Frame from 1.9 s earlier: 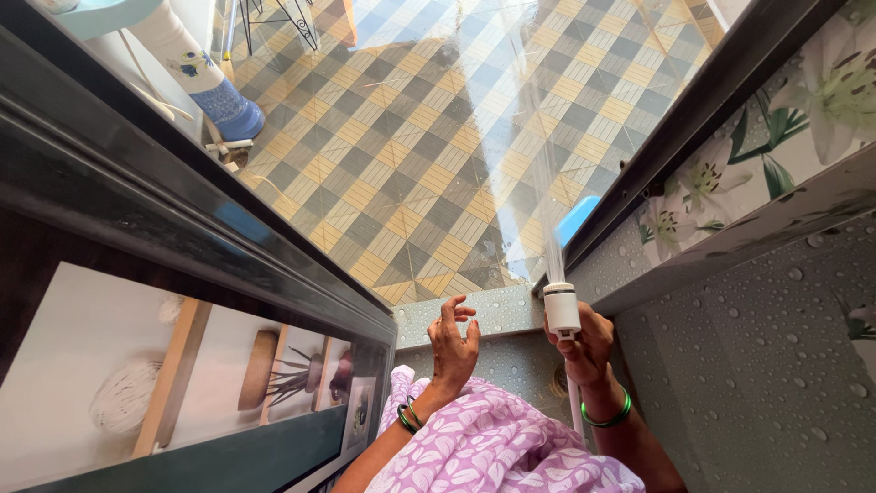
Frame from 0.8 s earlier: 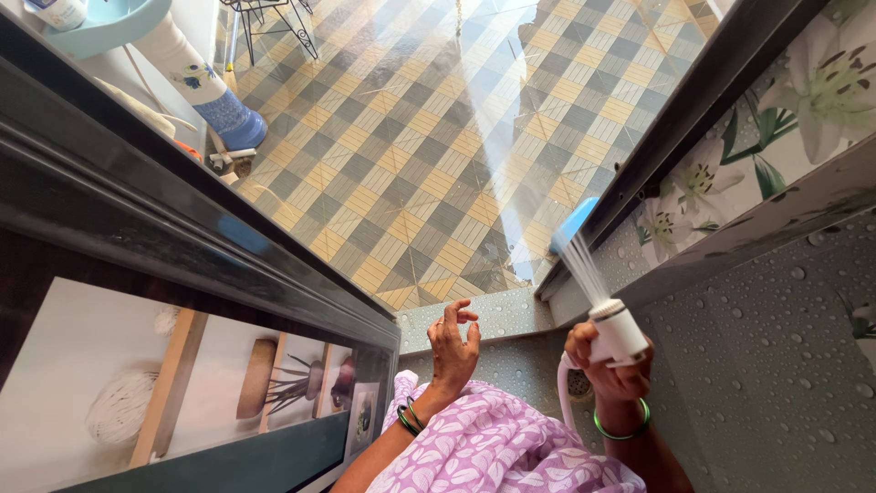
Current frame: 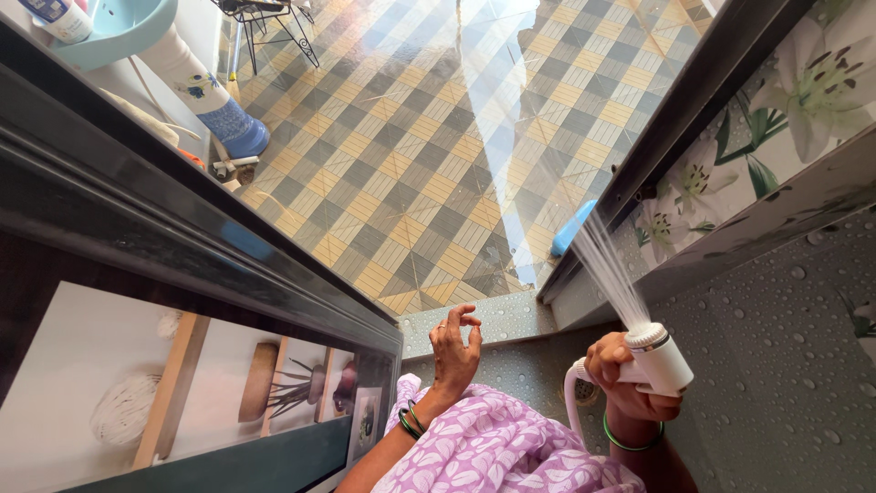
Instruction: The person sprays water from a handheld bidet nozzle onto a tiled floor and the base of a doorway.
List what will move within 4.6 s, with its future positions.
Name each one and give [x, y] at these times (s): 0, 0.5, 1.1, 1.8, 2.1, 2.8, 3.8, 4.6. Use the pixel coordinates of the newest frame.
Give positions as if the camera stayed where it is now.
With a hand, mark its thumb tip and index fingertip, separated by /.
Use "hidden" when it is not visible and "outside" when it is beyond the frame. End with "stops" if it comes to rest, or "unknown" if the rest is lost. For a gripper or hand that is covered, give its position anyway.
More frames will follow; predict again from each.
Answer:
white handheld bidet sprayer: [657, 362] [654, 357] [663, 349] [667, 340] [620, 295] [636, 309] [616, 320] [592, 316]
left hand: [477, 329]/[472, 309] [477, 329]/[473, 309] [473, 330]/[469, 308] [475, 330]/[472, 309] [475, 331]/[474, 309] [481, 331]/[479, 310] [488, 337]/[487, 315] [490, 337]/[491, 317]
right hand: [672, 393]/[614, 357] [664, 387]/[612, 353] [693, 384]/[622, 349] [694, 373]/[630, 339] [638, 323]/[589, 300] [653, 336]/[605, 310] [614, 354]/[603, 317] [589, 349]/[581, 312]

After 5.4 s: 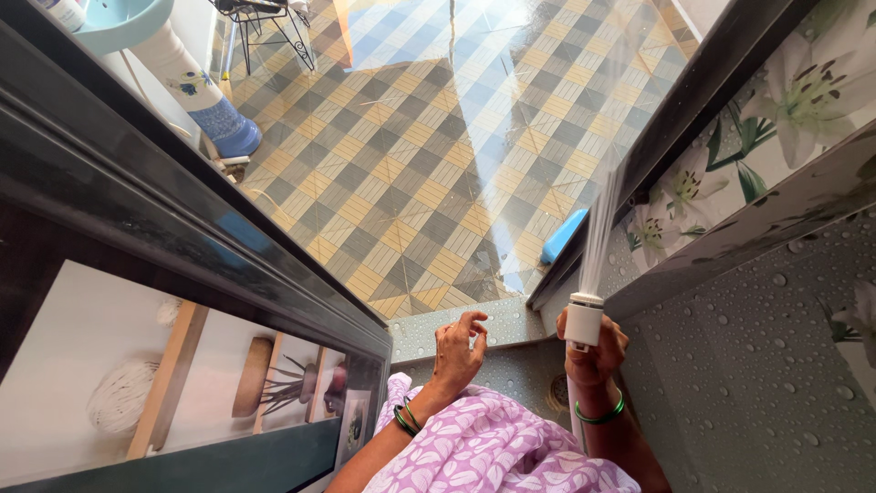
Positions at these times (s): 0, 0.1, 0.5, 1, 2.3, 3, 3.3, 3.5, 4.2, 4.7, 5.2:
white handheld bidet sprayer: [583, 323] [578, 322] [568, 318] [560, 324] [549, 287] [548, 302] [559, 302] [587, 324] [534, 299] [450, 256] [523, 233]
left hand: [482, 338]/[484, 319] [482, 338]/[484, 320] [482, 341]/[484, 323] [484, 343]/[487, 329] [484, 340]/[486, 319] [488, 340]/[490, 319] [489, 347]/[492, 326] [492, 356]/[496, 336] [485, 391]/[491, 368] [458, 366]/[457, 343] [475, 339]/[473, 319]
right hand: [576, 338]/[574, 326] [570, 350]/[569, 315] [560, 345]/[564, 307] [556, 351]/[550, 322] [555, 315]/[539, 292] [557, 334]/[537, 306] [560, 338]/[546, 307] [587, 358]/[576, 333] [524, 326]/[522, 302] [435, 266]/[438, 272] [510, 230]/[516, 254]

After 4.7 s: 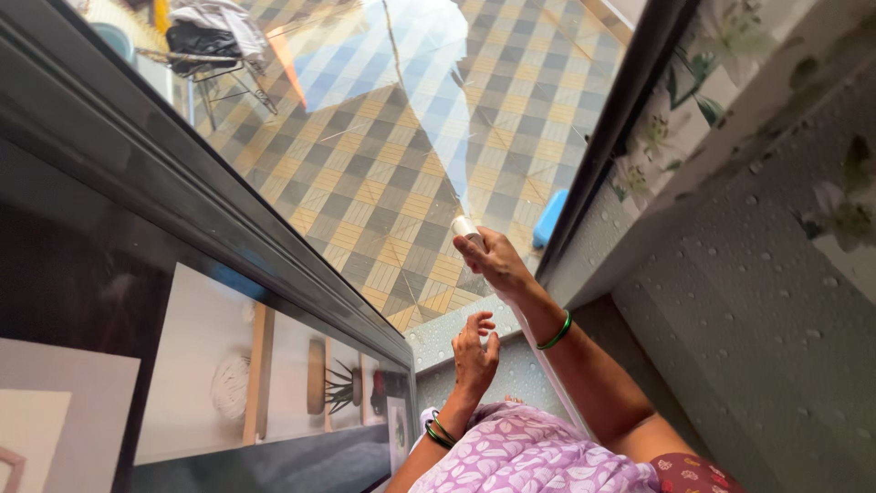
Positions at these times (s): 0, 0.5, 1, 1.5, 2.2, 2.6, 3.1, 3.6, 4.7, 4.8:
white handheld bidet sprayer: [468, 231] [527, 198] [557, 194] [536, 220] [545, 203] [542, 206] [539, 215] [518, 220] [512, 222] [509, 222]
left hand: [495, 335]/[489, 315] [503, 309]/[497, 291] [511, 302]/[507, 284] [492, 304]/[484, 287] [493, 307]/[483, 288] [493, 304]/[482, 285] [494, 304]/[484, 284] [488, 305]/[478, 286] [475, 302]/[466, 283] [472, 302]/[464, 284]
right hand: [459, 242]/[460, 250] [515, 197]/[524, 219] [545, 188]/[562, 219] [519, 219]/[555, 248] [556, 194]/[548, 223] [552, 200]/[549, 231] [551, 207]/[537, 232] [518, 210]/[525, 238] [520, 211]/[508, 237] [517, 211]/[506, 235]

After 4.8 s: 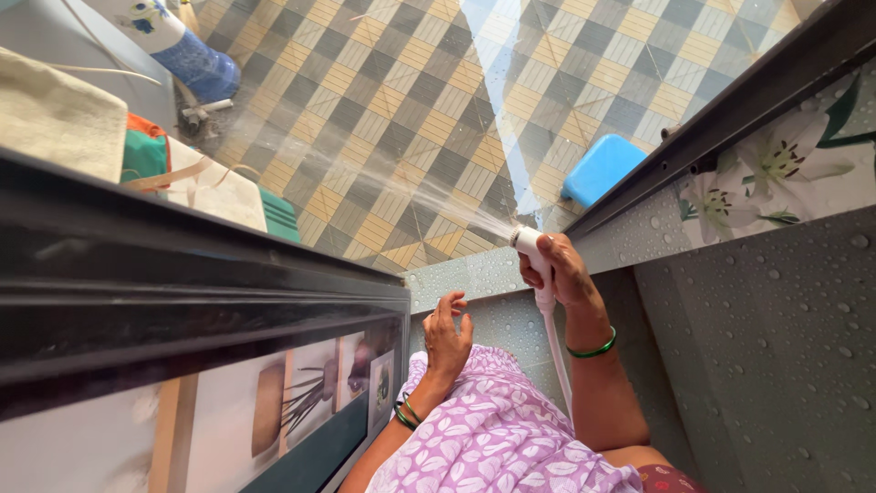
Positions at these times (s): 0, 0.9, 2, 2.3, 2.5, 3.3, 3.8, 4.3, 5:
white handheld bidet sprayer: [531, 246] [556, 233] [576, 236] [575, 238] [577, 237] [593, 233] [566, 244] [538, 248] [534, 252]
left hand: [468, 318]/[461, 294] [459, 312]/[455, 290] [461, 320]/[462, 303] [462, 321]/[463, 306] [462, 322]/[463, 306] [466, 323]/[468, 308] stops
right hand: [546, 239]/[523, 259] [582, 226]/[550, 249] [611, 234]/[566, 258] [613, 238]/[565, 259] [612, 237]/[565, 256] [627, 234]/[579, 246] [591, 245]/[551, 255] [559, 250]/[526, 257] [556, 257]/[523, 264]

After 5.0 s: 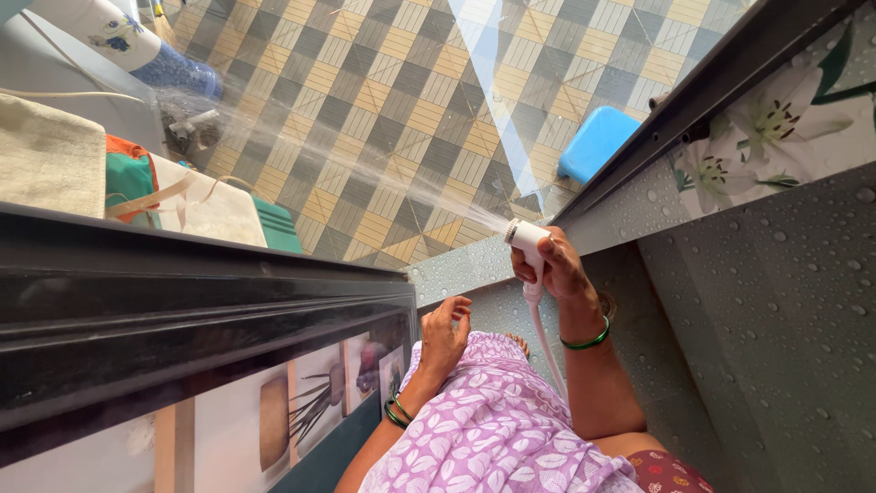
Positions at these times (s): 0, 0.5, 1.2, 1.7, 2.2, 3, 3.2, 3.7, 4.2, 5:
white handheld bidet sprayer: [527, 240] [520, 241] [518, 242] [522, 244] [514, 246] [501, 243] [510, 245] [517, 253] [512, 257] [506, 259]
right hand: [549, 243]/[517, 253] [538, 244]/[506, 252] [533, 249]/[505, 252] [540, 252]/[509, 255] [535, 249]/[500, 257] [522, 244]/[494, 263] [534, 249]/[499, 260] [546, 261]/[506, 266] [538, 268]/[502, 272] [528, 269]/[498, 274]

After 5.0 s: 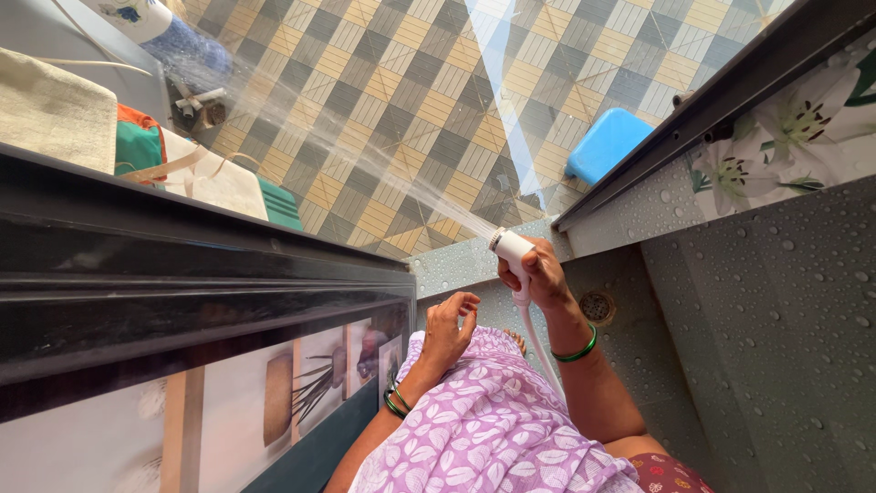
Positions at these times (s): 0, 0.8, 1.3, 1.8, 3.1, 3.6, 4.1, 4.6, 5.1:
white handheld bidet sprayer: [512, 249] [509, 251] [502, 254] [497, 254] [555, 242] [553, 242] [539, 252] [508, 279] [509, 278]
left hand: [473, 315]/[475, 302] [475, 315]/[478, 303] [476, 314]/[478, 303] [476, 313]/[477, 303] [481, 318]/[485, 305] [487, 322]/[491, 309] [499, 324]/[502, 311] [509, 322]/[507, 311] [513, 324]/[513, 311]
right hand: [535, 259]/[503, 264] [526, 258]/[493, 263] [515, 264]/[487, 266] [511, 261]/[486, 267] [579, 258]/[543, 259] [561, 249]/[537, 254] [536, 266]/[530, 269] [490, 287]/[508, 297] [486, 286]/[519, 298]

